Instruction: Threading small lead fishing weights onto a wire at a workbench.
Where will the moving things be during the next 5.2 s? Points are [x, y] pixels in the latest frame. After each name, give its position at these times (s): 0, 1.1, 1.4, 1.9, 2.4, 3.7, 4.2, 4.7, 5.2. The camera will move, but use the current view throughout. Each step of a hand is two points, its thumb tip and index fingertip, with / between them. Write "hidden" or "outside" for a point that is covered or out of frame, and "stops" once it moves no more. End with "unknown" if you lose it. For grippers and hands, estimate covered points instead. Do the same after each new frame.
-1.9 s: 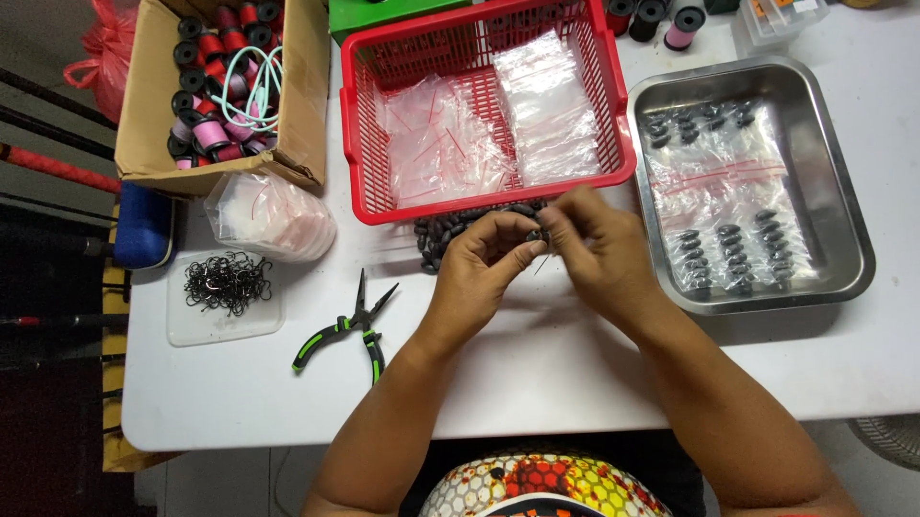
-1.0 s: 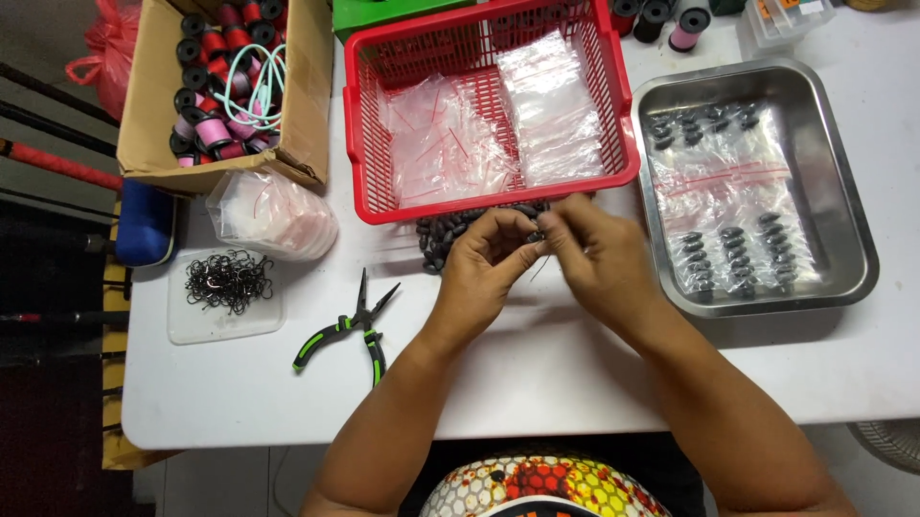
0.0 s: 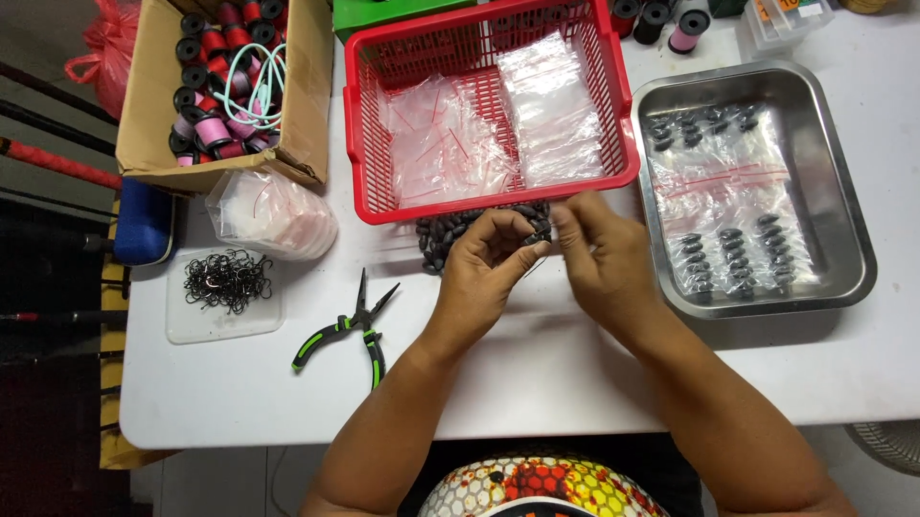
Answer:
thin metal wire: [548, 256] [556, 260] [548, 244] [554, 236] [554, 256] [543, 256] [545, 260] [550, 262] [553, 257]
right hand: [555, 209]/[553, 233] [547, 219]/[543, 231] [541, 221]/[537, 233] [553, 209]/[548, 220] [553, 214]/[544, 229] [539, 219]/[542, 241] [540, 223]/[547, 237] [543, 225]/[550, 239] [552, 215]/[550, 227]

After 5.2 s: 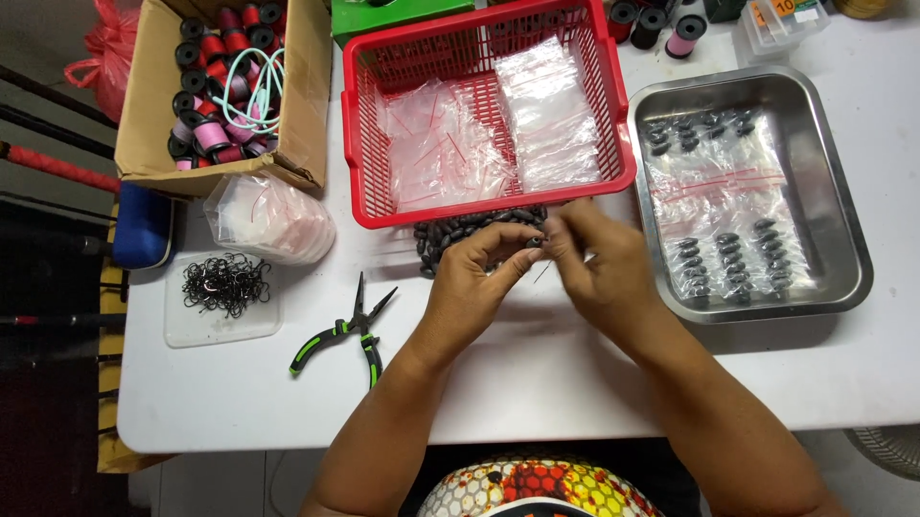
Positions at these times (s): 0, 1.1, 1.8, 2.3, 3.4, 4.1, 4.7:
right hand: [548, 221]/[547, 232] [565, 213]/[562, 233] [551, 223]/[549, 242] [539, 225]/[549, 243] [557, 220]/[560, 238] [547, 224]/[552, 243] [544, 224]/[547, 243]

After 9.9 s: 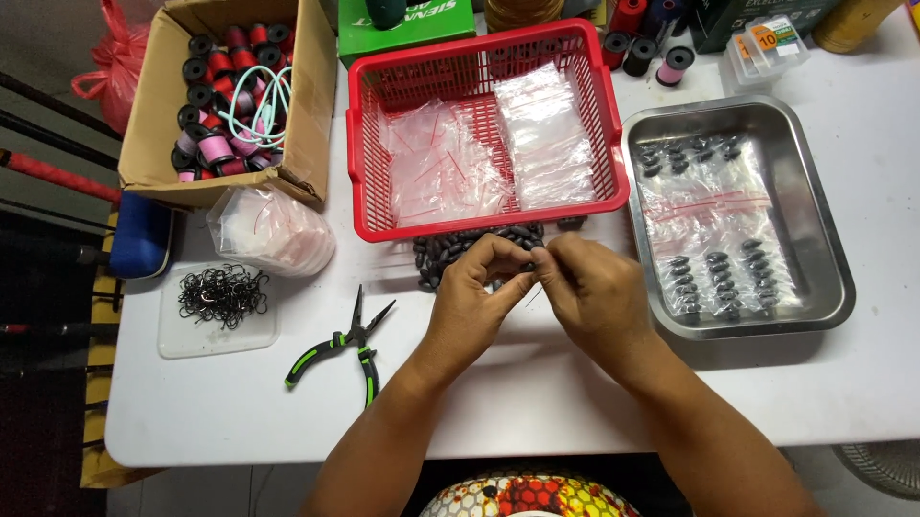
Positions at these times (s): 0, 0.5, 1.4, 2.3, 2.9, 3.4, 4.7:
thin metal wire: [540, 289] [543, 283] [533, 288] [578, 255] [572, 255] [564, 267] [547, 282]
left hand: [542, 275]/[530, 259] [541, 270]/[528, 258] [539, 270]/[524, 264] [525, 259]/[533, 251] [535, 267]/[530, 248] [540, 271]/[527, 252] [543, 274]/[531, 261]
right hand: [532, 248]/[547, 266] [541, 245]/[552, 265] [534, 252]/[544, 274] [613, 214]/[606, 240] [589, 224]/[586, 236] [600, 233]/[590, 244] [548, 245]/[547, 259]

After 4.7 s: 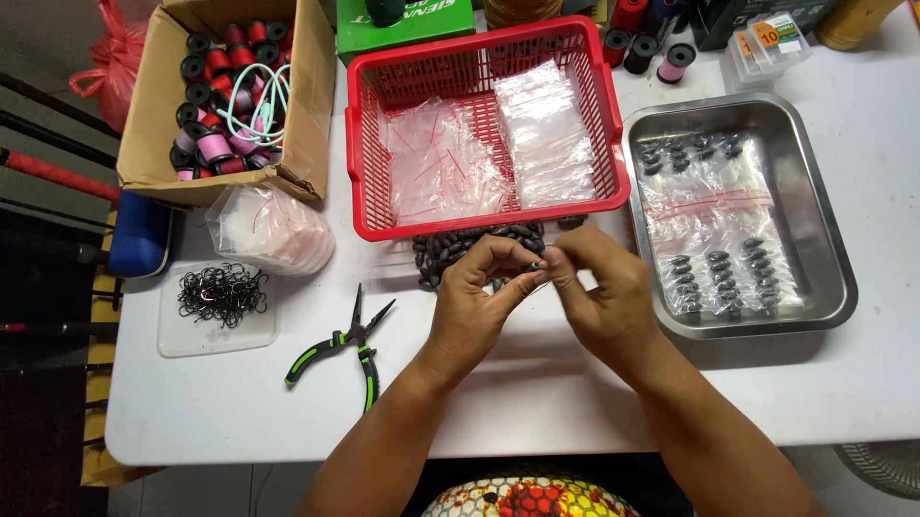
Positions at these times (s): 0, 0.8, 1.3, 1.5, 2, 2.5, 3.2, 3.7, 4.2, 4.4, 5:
left hand: [543, 273]/[532, 261] [547, 276]/[532, 266] [546, 276]/[534, 259] [547, 273]/[537, 257] [535, 259]/[548, 267] [534, 259]/[540, 260] [534, 261]/[540, 258] [522, 254]/[539, 265] [513, 249]/[537, 284] [526, 254]/[542, 273] [540, 267]/[541, 253]
right hand: [549, 245]/[548, 259] [555, 241]/[553, 265] [546, 247]/[546, 268] [553, 242]/[552, 261] [550, 241]/[552, 263] [533, 248]/[541, 266] [544, 247]/[551, 264] [548, 248]/[555, 267] [541, 250]/[549, 270] [553, 244]/[558, 264] [562, 238]/[567, 257]

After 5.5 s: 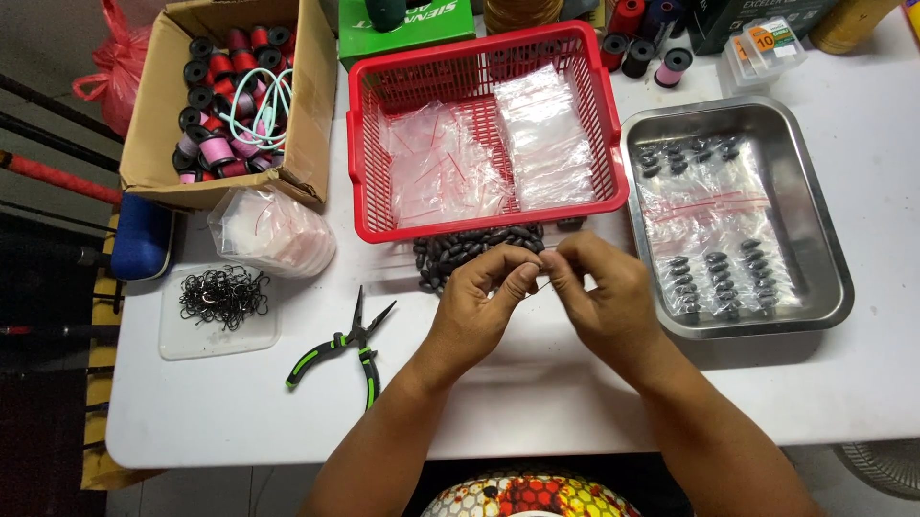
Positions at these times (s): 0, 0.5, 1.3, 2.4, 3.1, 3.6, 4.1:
small dark oval lead weight: [532, 267] [528, 269] [514, 253] [520, 259] [522, 260] stops
thin metal wire: [548, 281] [550, 279] [572, 198] [564, 241] [564, 247] [559, 251] [568, 244]
left hand: [536, 264]/[547, 264] [523, 253]/[544, 285] [526, 257]/[525, 248] [534, 262]/[530, 253] stops
right hand: [541, 251]/[552, 270] [549, 249]/[554, 266] [586, 224]/[594, 212] [585, 230]/[571, 224] [581, 233]/[574, 218] [579, 234]/[572, 226] [591, 216]/[585, 211]

